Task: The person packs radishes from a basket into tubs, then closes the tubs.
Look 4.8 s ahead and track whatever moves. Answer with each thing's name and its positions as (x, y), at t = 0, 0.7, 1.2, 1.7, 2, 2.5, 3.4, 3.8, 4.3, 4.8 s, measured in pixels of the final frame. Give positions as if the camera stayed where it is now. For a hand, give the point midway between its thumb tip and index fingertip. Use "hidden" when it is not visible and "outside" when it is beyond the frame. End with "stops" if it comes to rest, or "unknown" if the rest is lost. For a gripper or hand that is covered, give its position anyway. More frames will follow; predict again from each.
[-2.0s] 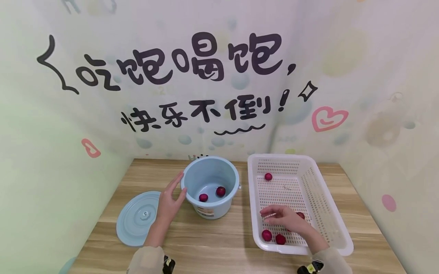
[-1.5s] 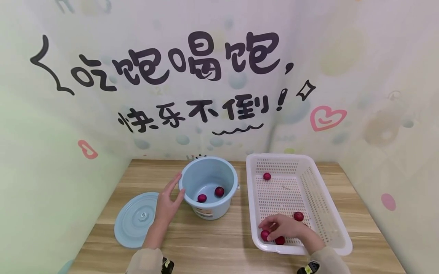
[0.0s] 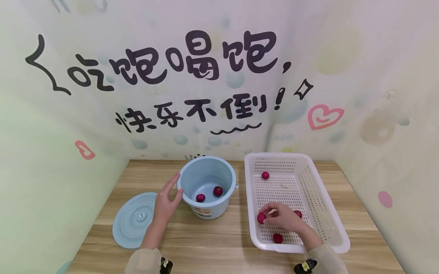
red radish: (261, 218) (263, 204) (261, 192) (250, 186) (242, 184) (231, 182) (213, 186) (201, 188) stops
right hand: (260, 218) (262, 204) (261, 190) (252, 184) (244, 182) (233, 180) (230, 178) (237, 176) (252, 170) (262, 166)

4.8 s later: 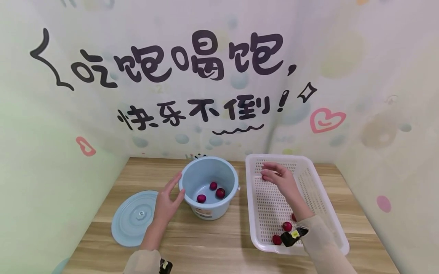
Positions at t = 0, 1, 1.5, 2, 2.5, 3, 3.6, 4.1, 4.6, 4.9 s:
red radish: (264, 177) (264, 177) (265, 176) (263, 179) (264, 177) (270, 172) (271, 168) (259, 168) (238, 170) (230, 168)
right hand: (263, 168) (269, 169) (267, 175) (263, 178) (264, 176) (269, 171) (271, 167) (259, 167) (238, 168) (231, 170)

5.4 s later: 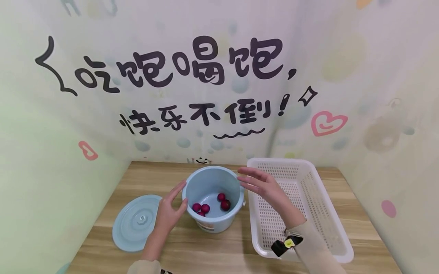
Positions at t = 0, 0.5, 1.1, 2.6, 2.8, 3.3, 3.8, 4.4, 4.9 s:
red radish: (279, 246) (279, 246) (279, 246) (277, 246) (277, 245) (276, 238) (276, 224) (275, 213) (262, 205)
right hand: (242, 174) (274, 190) (281, 218) (275, 245) (275, 245) (273, 237) (273, 224) (273, 212) (261, 204)

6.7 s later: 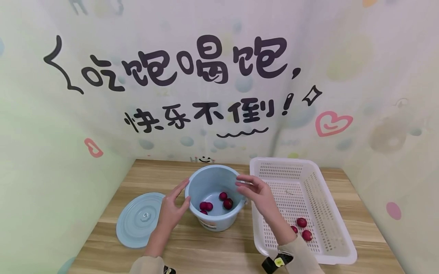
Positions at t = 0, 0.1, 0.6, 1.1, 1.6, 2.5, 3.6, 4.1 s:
red radish: (294, 230) (294, 230) (294, 230) (294, 230) (294, 230) (292, 231) (287, 233) (285, 225)
right hand: (238, 183) (243, 184) (274, 190) (291, 202) (295, 208) (286, 229) (282, 233) (281, 223)

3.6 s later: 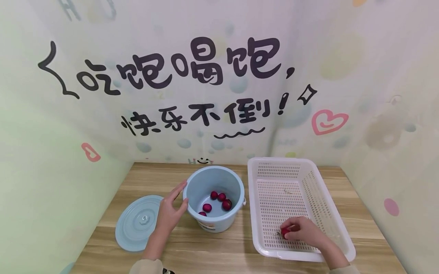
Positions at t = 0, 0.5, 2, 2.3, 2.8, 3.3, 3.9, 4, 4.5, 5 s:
red radish: (285, 232) (284, 224) (243, 192) (236, 190) (225, 201) (215, 213) stops
right hand: (281, 232) (280, 222) (242, 191) (234, 188) (248, 180) (276, 186) (300, 198) (300, 202) (294, 230) (295, 236)

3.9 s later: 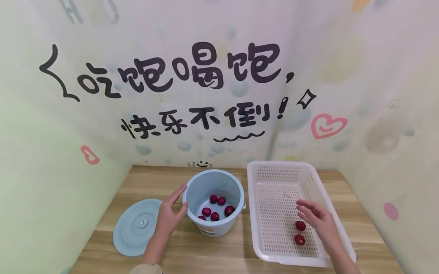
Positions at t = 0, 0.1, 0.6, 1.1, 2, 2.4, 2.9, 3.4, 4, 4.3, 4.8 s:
red radish: (300, 240) (300, 240) (299, 240) (298, 241) (289, 221) (284, 212) (265, 201) (236, 193) (220, 209) stops
right hand: (299, 202) (300, 206) (293, 234) (295, 240) (288, 220) (283, 211) (265, 200) (237, 192) (252, 191) (270, 194) (289, 199)

